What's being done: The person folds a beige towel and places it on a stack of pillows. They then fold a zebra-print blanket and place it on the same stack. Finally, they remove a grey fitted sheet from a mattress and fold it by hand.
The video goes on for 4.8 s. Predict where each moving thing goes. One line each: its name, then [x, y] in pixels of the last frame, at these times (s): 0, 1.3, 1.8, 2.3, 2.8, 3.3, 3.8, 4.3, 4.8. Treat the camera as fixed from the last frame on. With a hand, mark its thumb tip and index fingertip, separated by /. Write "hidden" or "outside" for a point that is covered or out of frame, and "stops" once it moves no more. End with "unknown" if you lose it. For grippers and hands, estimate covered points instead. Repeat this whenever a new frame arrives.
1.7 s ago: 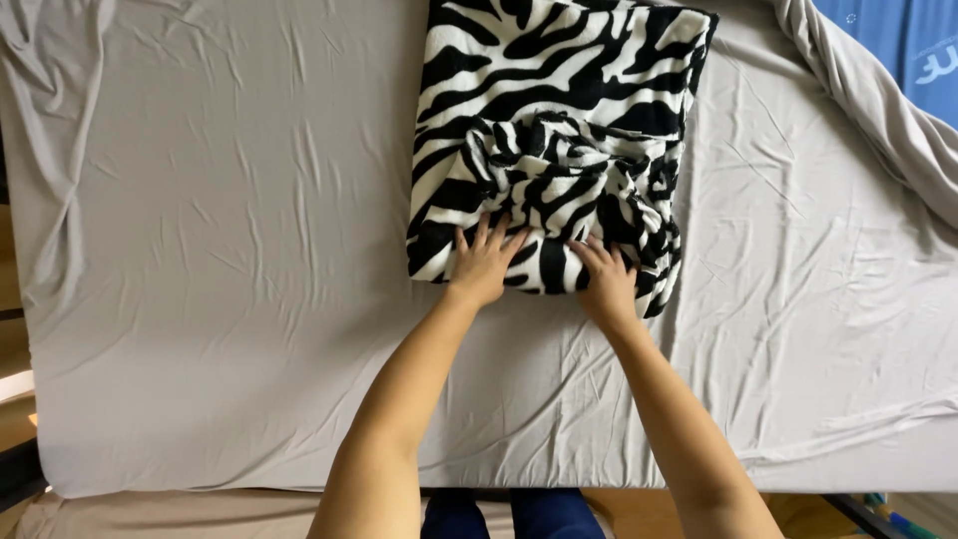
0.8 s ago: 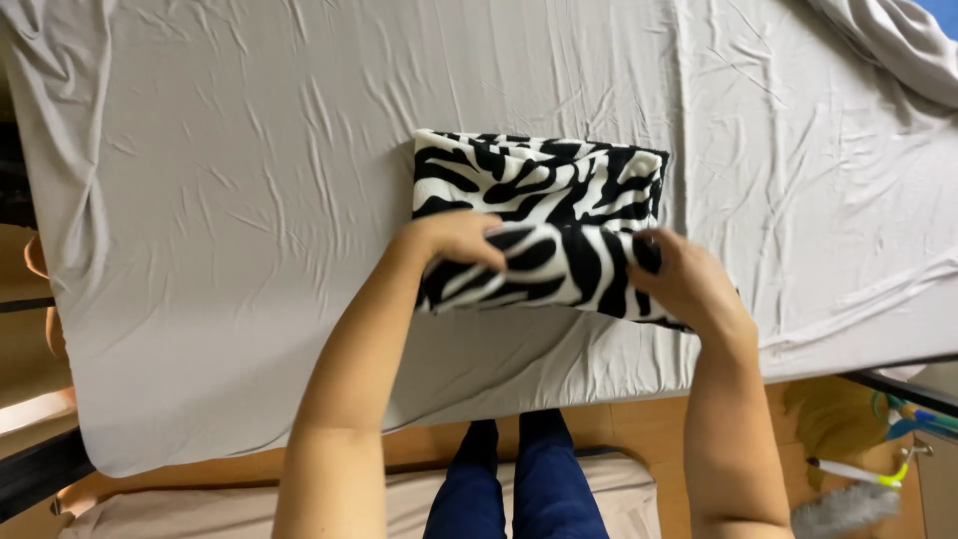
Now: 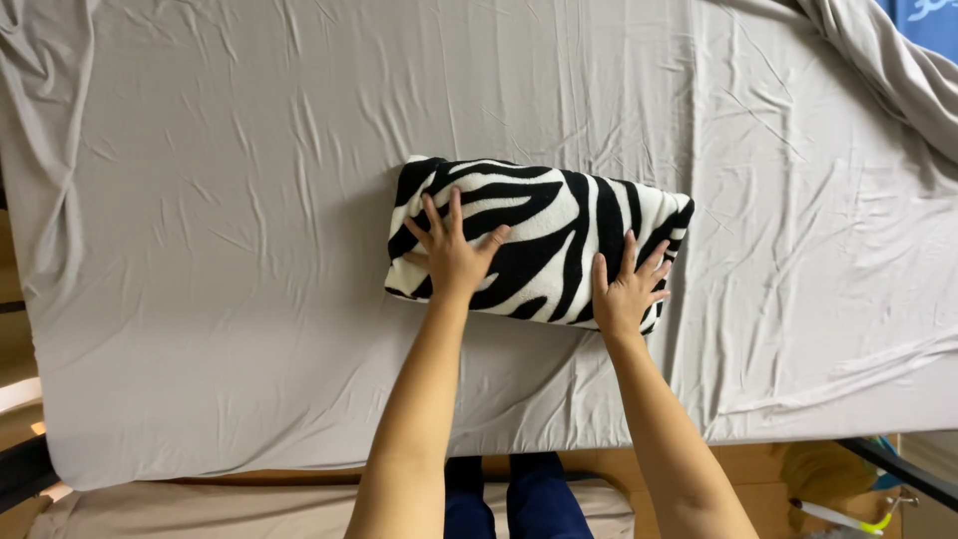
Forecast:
zebra-print blanket: [539, 243] [500, 307] [356, 521] outside outside outside outside outside outside
left hand: [509, 232]/[456, 190] [482, 365]/[484, 336] outside/[326, 514] outside outside outside outside outside outside
right hand: [597, 258]/[629, 232] [548, 290]/[567, 264] [445, 458]/[453, 403] outside outside outside outside outside outside

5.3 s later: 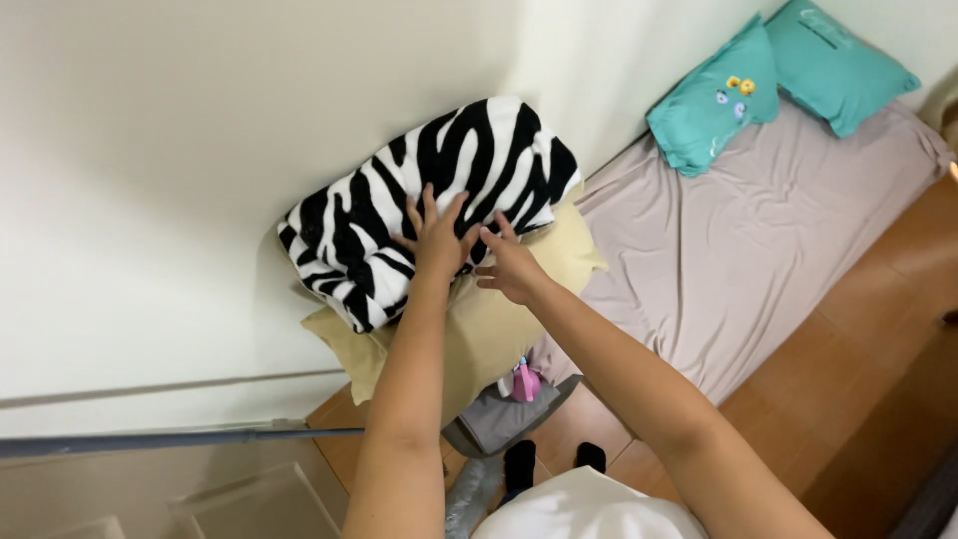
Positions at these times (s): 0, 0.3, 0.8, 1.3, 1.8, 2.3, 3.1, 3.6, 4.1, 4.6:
zebra-print blanket: [419, 202] [421, 213] [416, 278] hidden hidden hidden hidden hidden hidden hidden
left hand: [478, 227]/[465, 195] [481, 240]/[466, 206] [748, 382]/[760, 382] outside outside outside outside outside outside outside
right hand: [483, 230]/[499, 211] [515, 248]/[509, 241] [727, 369]/[708, 355] outside outside outside outside outside outside outside

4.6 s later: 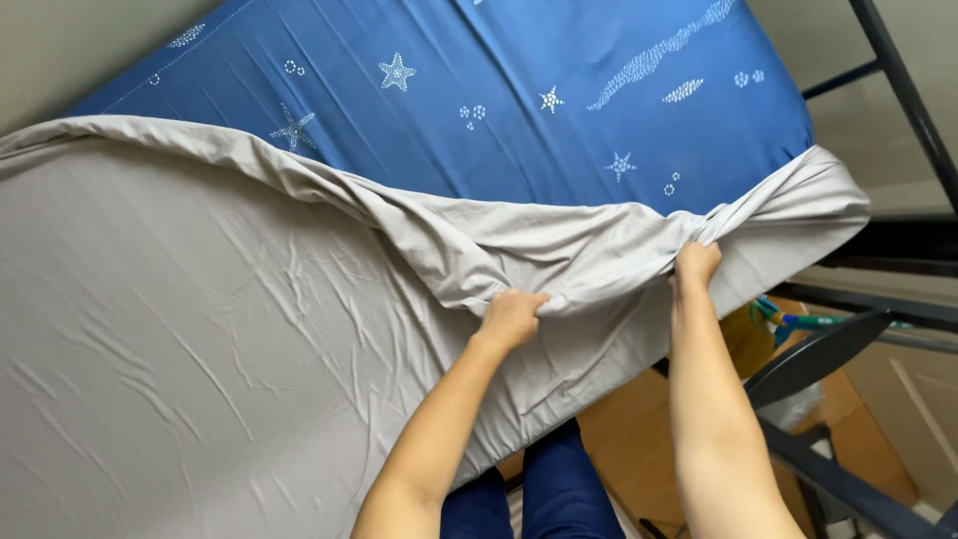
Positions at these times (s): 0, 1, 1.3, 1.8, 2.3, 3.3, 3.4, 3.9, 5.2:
grey fitted sheet: [299, 329] [450, 305] [474, 324] [466, 342] [455, 326] [298, 330] [235, 328] [110, 298] [36, 313]
left hand: [532, 316]/[552, 299] [771, 463]/[782, 454] [752, 497]/[772, 497] [705, 495]/[729, 494] [700, 489]/[724, 493] [528, 349]/[539, 343] [469, 367]/[477, 362] [375, 280]/[337, 239] [369, 384]/[393, 353]
right hand: [692, 237]/[694, 224] [685, 477]/[688, 467] [761, 528]/outside [782, 497]/[821, 525] outside [558, 409]/[551, 405] [542, 412]/[537, 405] [429, 330]/[429, 325] [295, 273]/[306, 241]

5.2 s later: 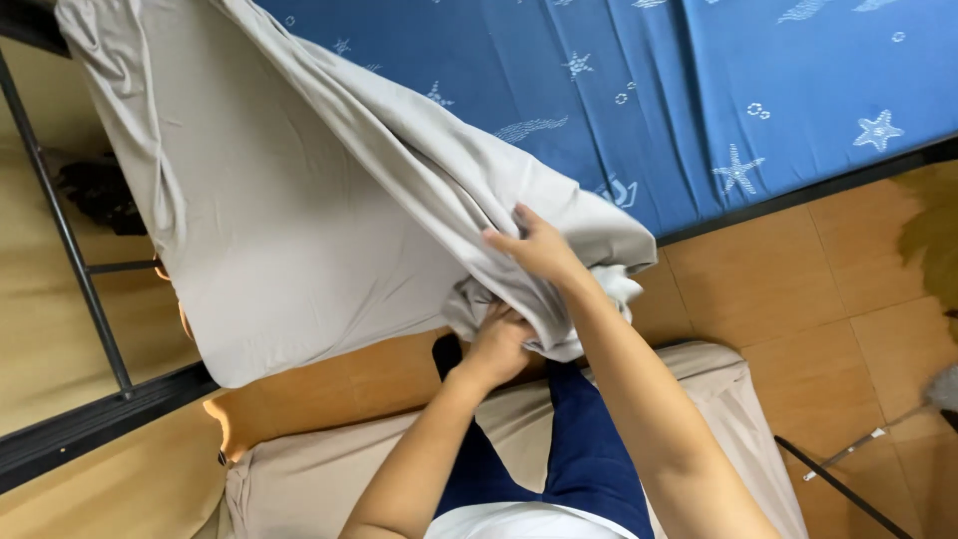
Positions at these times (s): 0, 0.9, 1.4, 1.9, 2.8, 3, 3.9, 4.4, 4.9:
grey fitted sheet: [359, 210] [411, 185] [426, 189] [485, 201] [464, 259] [476, 263] [492, 253] [518, 291] [552, 312]
left hand: [518, 341]/[545, 326] [452, 227]/[457, 204] [451, 265]/[463, 257] [425, 150]/[409, 144] [457, 153]/[418, 122] [467, 159]/[436, 121] [431, 115]/[435, 117] [463, 178]/[467, 185] [534, 240]/[540, 237]
right hand: [501, 236]/[517, 213] [533, 151]/[517, 124] [438, 191]/[434, 180] [433, 237]/[444, 231] [479, 166]/[497, 164] [480, 181]/[498, 160] [516, 171]/[516, 142] [519, 183]/[520, 145] [560, 227]/[553, 197]

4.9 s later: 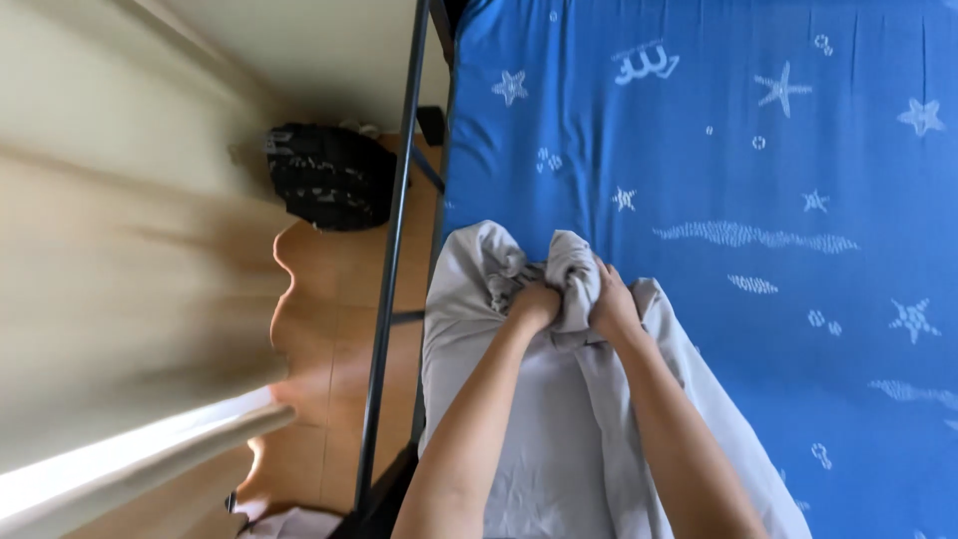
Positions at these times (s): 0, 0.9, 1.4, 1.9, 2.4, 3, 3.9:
grey fitted sheet: [561, 382] [619, 297] [579, 310] [610, 325] [663, 371] outside outside
left hand: [551, 297]/[555, 294] [538, 348]/[514, 339] [512, 414]/[517, 410] [529, 453]/[519, 437] [534, 483]/[538, 464] outside outside
right hand: [590, 291]/[588, 258] [584, 387]/[588, 392] [531, 407]/[532, 425] [568, 427]/[560, 420] [647, 484]/[641, 463] outside outside

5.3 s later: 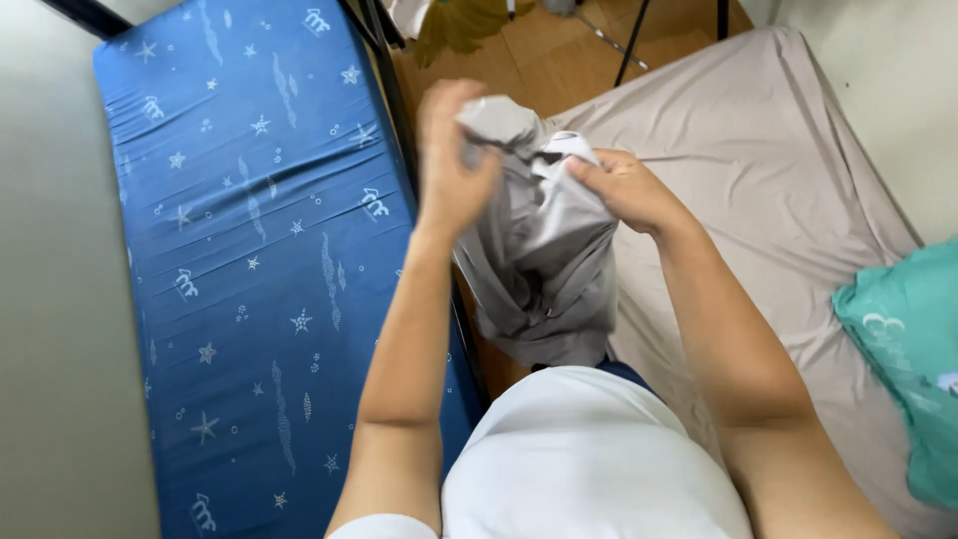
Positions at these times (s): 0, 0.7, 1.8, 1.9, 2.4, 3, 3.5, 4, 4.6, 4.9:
grey fitted sheet: [539, 232] [534, 232] [538, 177] [553, 186] [548, 139] [556, 174] [536, 135] [560, 155] [556, 160] [603, 154]
left hand: [497, 149]/[488, 117] [467, 124]/[461, 95] [529, 163]/[503, 84] [542, 162]/[537, 112] [429, 77]/[419, 75] [507, 86]/[500, 103] [398, 64]/[388, 72] [532, 132]/[532, 109] [454, 106]/[450, 82] [558, 170]/[568, 137]
right hand: [580, 160]/[570, 172] [592, 189]/[577, 186] [540, 125]/[530, 118] [539, 139]/[533, 123] [667, 92]/[648, 97] [633, 133]/[630, 96] [692, 96]/[683, 67] [624, 128]/[619, 108] [687, 153]/[683, 147] [729, 61]/[730, 54]

